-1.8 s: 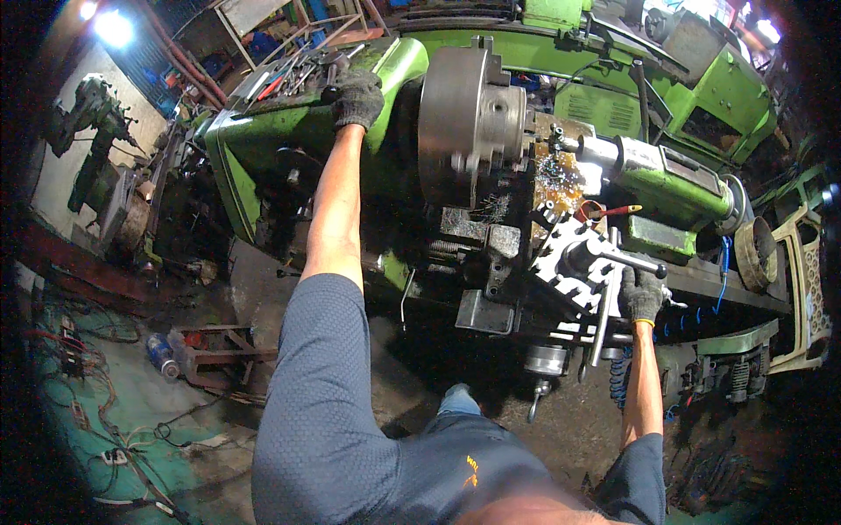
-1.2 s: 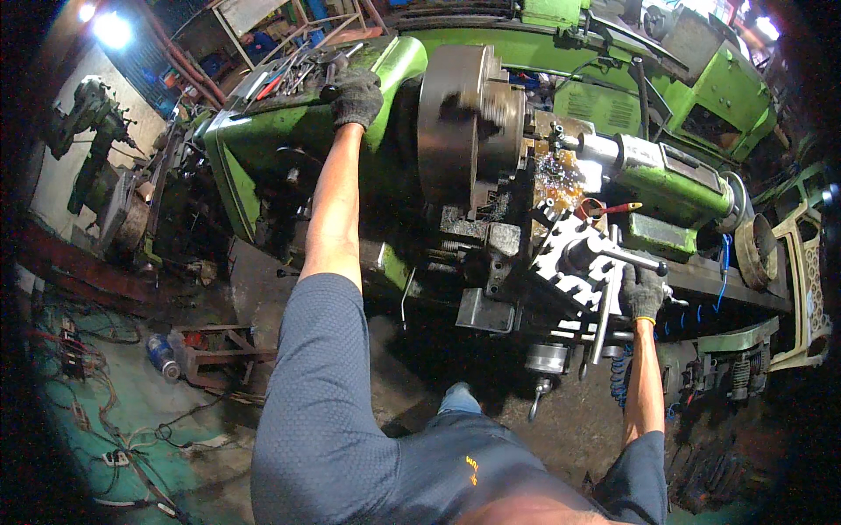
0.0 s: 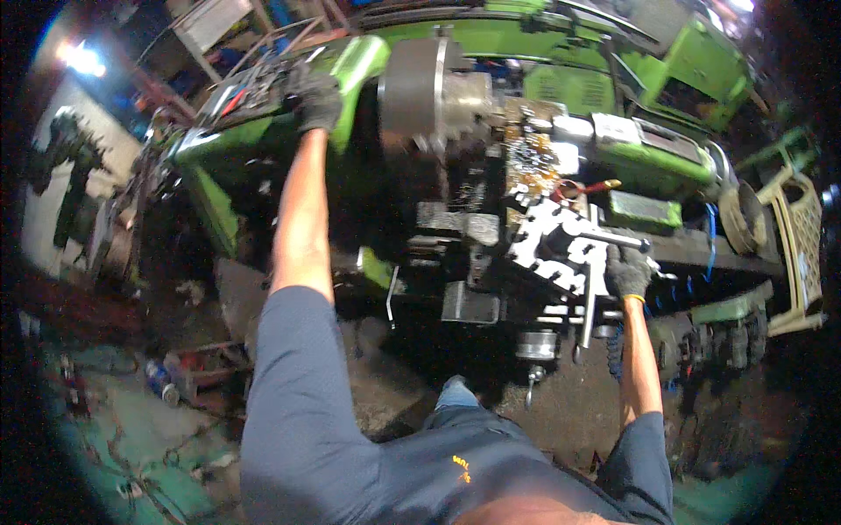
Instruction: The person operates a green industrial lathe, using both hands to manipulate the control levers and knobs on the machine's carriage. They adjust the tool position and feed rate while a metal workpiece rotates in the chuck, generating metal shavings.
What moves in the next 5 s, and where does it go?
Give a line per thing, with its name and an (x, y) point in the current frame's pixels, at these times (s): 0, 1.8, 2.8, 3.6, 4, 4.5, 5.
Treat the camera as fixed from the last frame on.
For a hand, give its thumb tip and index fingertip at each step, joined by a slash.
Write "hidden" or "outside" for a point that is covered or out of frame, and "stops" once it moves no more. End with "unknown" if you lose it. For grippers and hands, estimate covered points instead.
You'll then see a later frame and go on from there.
left hand: (333, 85)/(332, 88) (321, 75)/(308, 62) (444, 333)/(447, 334) (463, 307)/(476, 306) (460, 311)/(474, 311) (455, 312)/(469, 311) (450, 313)/(463, 313)

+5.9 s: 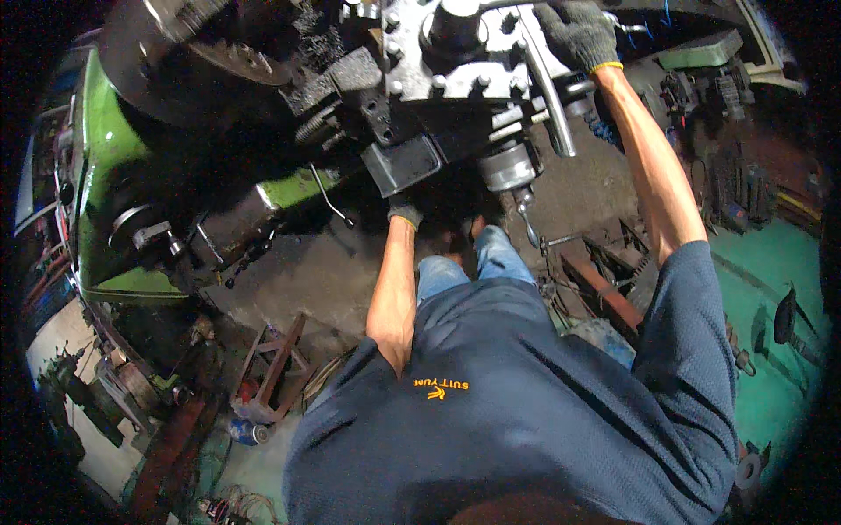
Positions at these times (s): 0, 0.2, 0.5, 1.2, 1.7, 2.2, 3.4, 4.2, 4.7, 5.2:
left hand: (397, 171)/(406, 159) (395, 171)/(403, 159) (395, 166)/(402, 152) (403, 189)/(404, 185) (379, 272)/(378, 276) (304, 162)/(299, 155) outside outside outside outside
right hand: (537, 7)/(542, 4) (543, 9)/outside (538, 10)/outside (539, 11)/outside (540, 15)/(546, 11) (540, 8)/outside (524, 27)/(519, 2) stops

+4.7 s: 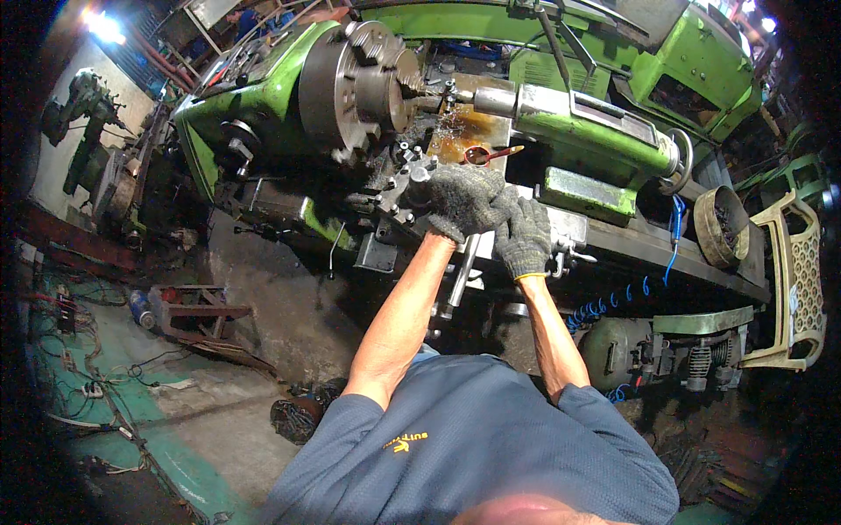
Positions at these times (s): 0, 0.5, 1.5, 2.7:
right hand: (503, 224)/(512, 207) (503, 223)/(511, 205) (503, 224)/(511, 207) (654, 182)/(667, 178)

